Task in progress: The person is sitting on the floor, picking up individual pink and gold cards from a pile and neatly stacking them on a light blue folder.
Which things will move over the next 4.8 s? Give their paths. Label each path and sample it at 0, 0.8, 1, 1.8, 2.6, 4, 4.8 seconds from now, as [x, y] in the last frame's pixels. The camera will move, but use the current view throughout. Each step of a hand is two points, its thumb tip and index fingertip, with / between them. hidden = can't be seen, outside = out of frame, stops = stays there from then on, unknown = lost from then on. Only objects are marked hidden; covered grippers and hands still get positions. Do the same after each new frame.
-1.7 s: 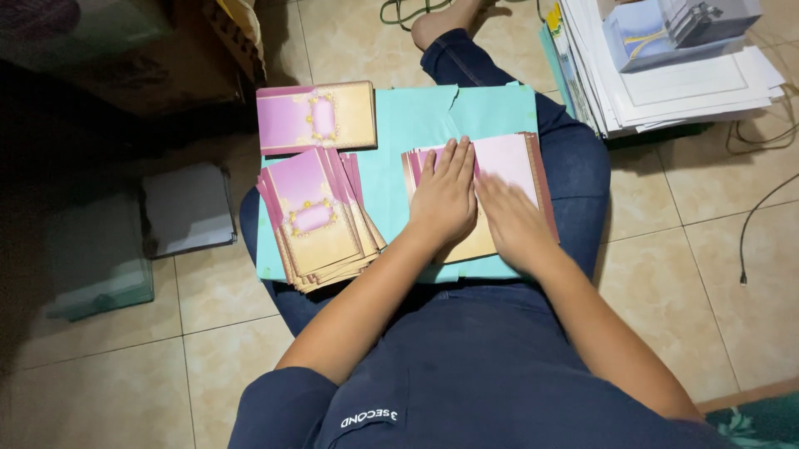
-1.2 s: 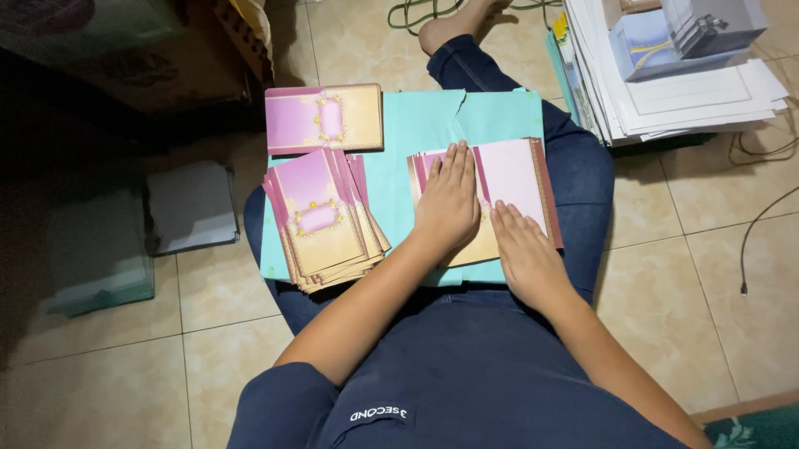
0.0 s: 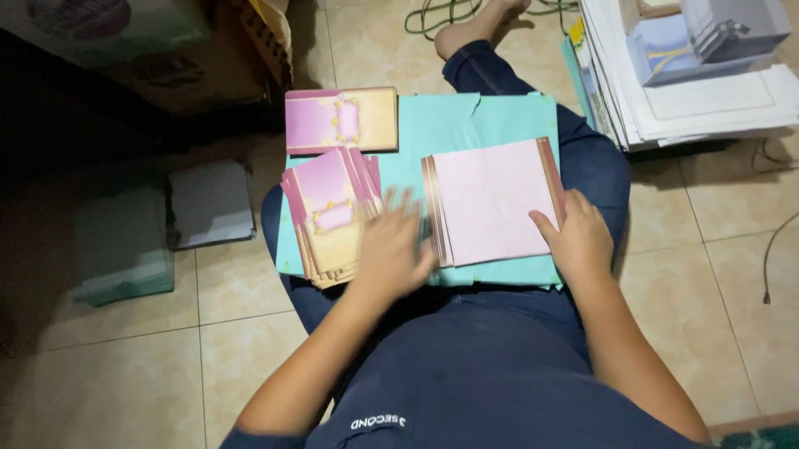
pink and gold card: [493, 202] [470, 205] [464, 210] stops
left hand: [430, 247]/[424, 203] [443, 176]/[448, 156] [469, 179]/[449, 139] [478, 195]/[474, 157] [477, 189]/[475, 155] [477, 180]/[471, 147] [476, 185]/[469, 151]
right hand: [531, 216]/[564, 197] [494, 235]/[492, 208] [494, 231]/[490, 210] [501, 232]/[486, 198] [492, 199]/[485, 165] [501, 229]/[487, 198] [490, 181]/[483, 148]

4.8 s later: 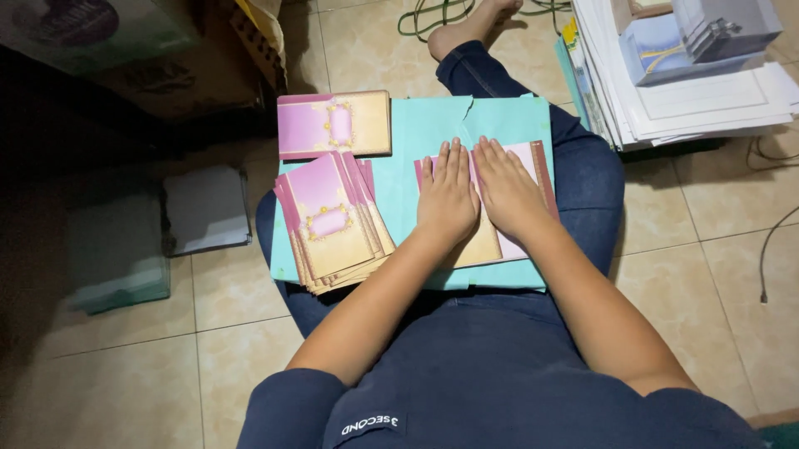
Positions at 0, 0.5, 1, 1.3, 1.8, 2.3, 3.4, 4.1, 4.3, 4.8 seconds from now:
pink and gold card: [459, 210] [455, 228] [346, 213] [341, 230] stops
pink and gold card: hidden [490, 206] [490, 206] [490, 206] [496, 200] [478, 205] [461, 209] stops
left hand: [470, 185]/[463, 150] [481, 295]/[490, 231] [370, 259]/[385, 230] [406, 283]/[420, 238] [503, 229]/[498, 186] [452, 187]/[466, 168] [476, 191]/[473, 157] [475, 192]/[471, 157] [477, 187]/[476, 152] [475, 187]/[468, 152]
right hand: [485, 180]/[476, 147] [511, 231]/[495, 210] [497, 230]/[495, 206] [540, 221]/[538, 199] [553, 221]/[570, 199] [490, 233]/[490, 201] [499, 218]/[487, 184] [492, 200]/[479, 166] [501, 236]/[488, 204] [498, 208]/[481, 175]

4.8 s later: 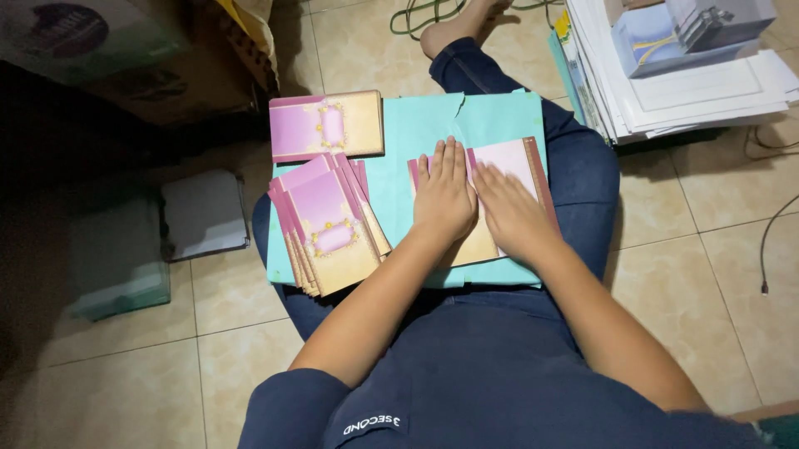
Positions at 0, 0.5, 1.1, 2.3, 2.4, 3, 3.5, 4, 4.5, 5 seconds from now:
pink and gold card: [454, 208] [454, 208] [456, 214] [322, 218] stops
pink and gold card: hidden hidden hidden [484, 197] [483, 197] [470, 201] [455, 207] stops
left hand: [466, 183]/[459, 148] [466, 182]/[459, 147] [480, 216]/[475, 177] [471, 211]/[470, 176] [489, 222]/[482, 182] [459, 199]/[469, 175] [468, 193]/[470, 154] [467, 194]/[467, 154] [473, 189]/[468, 150] [462, 182]/[449, 145]
right hand: [490, 203]/[472, 171] [477, 180]/[467, 149] [480, 174]/[472, 146] [517, 214]/[549, 194] [516, 216]/[550, 193] [495, 220]/[476, 193] [493, 221]/[477, 188] [497, 237]/[482, 203] stops

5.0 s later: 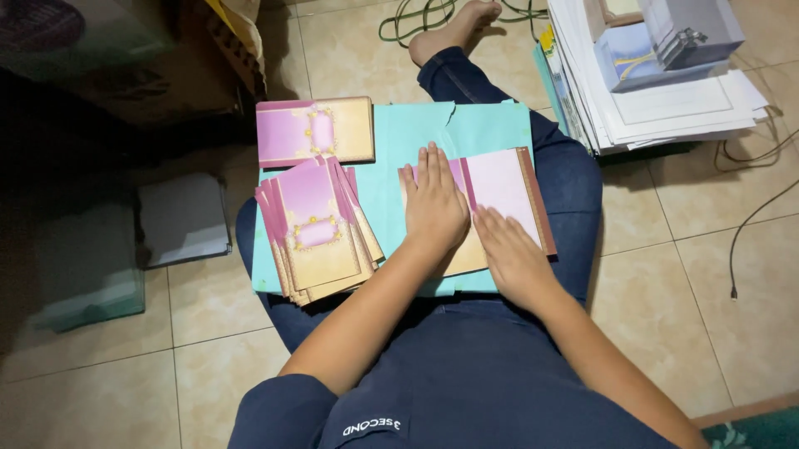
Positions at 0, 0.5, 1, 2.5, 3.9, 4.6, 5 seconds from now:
pink and gold card: [446, 218] [445, 220] [443, 220] [318, 223] stops
pink and gold card: hidden hidden hidden [476, 204] [442, 215] stops
left hand: [454, 189]/[441, 153] [451, 188]/[438, 155] [474, 223]/[463, 186] [479, 235]/[479, 195] [460, 190]/[461, 152] [461, 182]/[454, 149] [461, 181]/[454, 148]
right hand: [489, 247]/[473, 214] [481, 222]/[466, 190] [466, 164]/[459, 133] [508, 224]/[546, 189] [482, 230]/[471, 195] [476, 206]/[467, 174] [490, 253]/[472, 220]

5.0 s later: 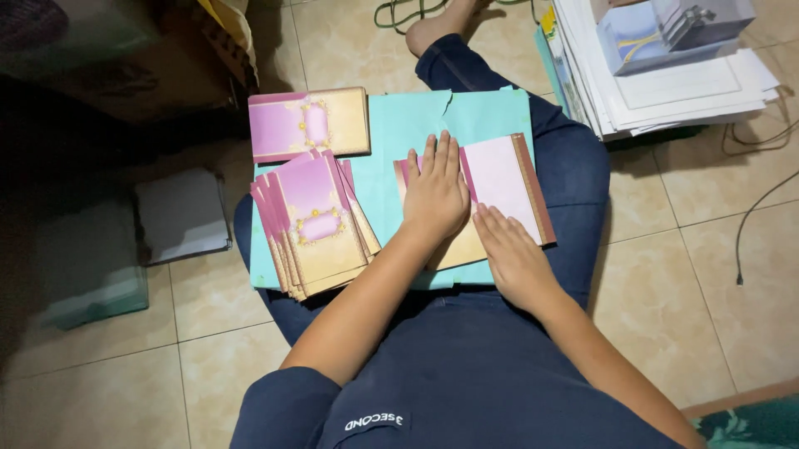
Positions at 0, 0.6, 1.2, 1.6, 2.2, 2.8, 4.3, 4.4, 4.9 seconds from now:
pink and gold card: [443, 210] [440, 210] [443, 208] [419, 240] [303, 218] stops
pink and gold card: hidden hidden hidden [472, 200] [466, 198] [448, 201] [435, 209] stops
left hand: [460, 174]/[453, 140] [458, 175]/[452, 142] [469, 205]/[467, 165] [420, 275]/[441, 244] [454, 221]/[446, 183] [420, 188]/[434, 165] [444, 182]/[444, 147] stops
right hand: [490, 247]/[472, 214] [480, 205]/[470, 171] [475, 197]/[466, 163] [481, 194]/[471, 177] [497, 211]/[537, 185] [469, 222]/[465, 188] [481, 236]/[467, 200] [481, 228]/[464, 195] [485, 236]/[463, 205]

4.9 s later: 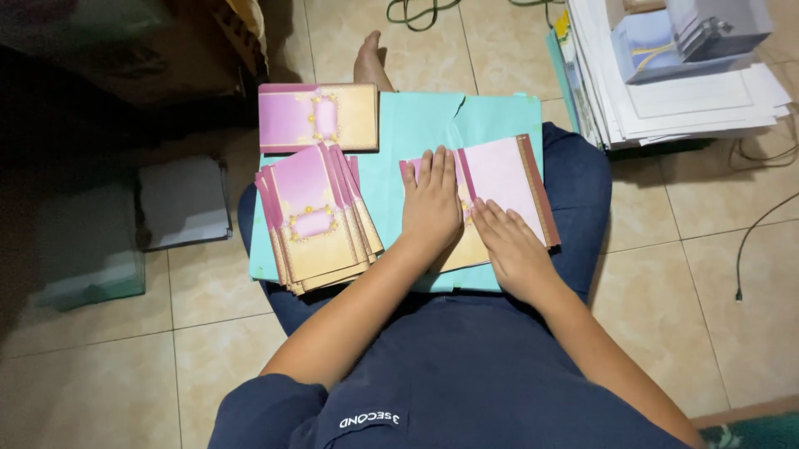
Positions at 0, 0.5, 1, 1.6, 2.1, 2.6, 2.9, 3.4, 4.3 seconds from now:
pink and gold card: [444, 212] [444, 211] [439, 234] [321, 208] stops
pink and gold card: hidden hidden [482, 197] [475, 201] [484, 197] [455, 206] stops
left hand: [451, 189]/[449, 153] [450, 189]/[446, 152] [443, 287]/[466, 257] [415, 256]/[412, 217] [491, 241]/[486, 192] [424, 185]/[422, 158] [471, 190]/[471, 156] [467, 184]/[465, 148] [467, 185]/[469, 148]
right hand: [491, 242]/[470, 209] [486, 227]/[468, 194] [503, 220]/[481, 198] [523, 209]/[554, 177] [533, 217]/[553, 186] [482, 224]/[477, 195] [489, 224]/[474, 196] [489, 210]/[475, 177] [487, 199]/[476, 163]

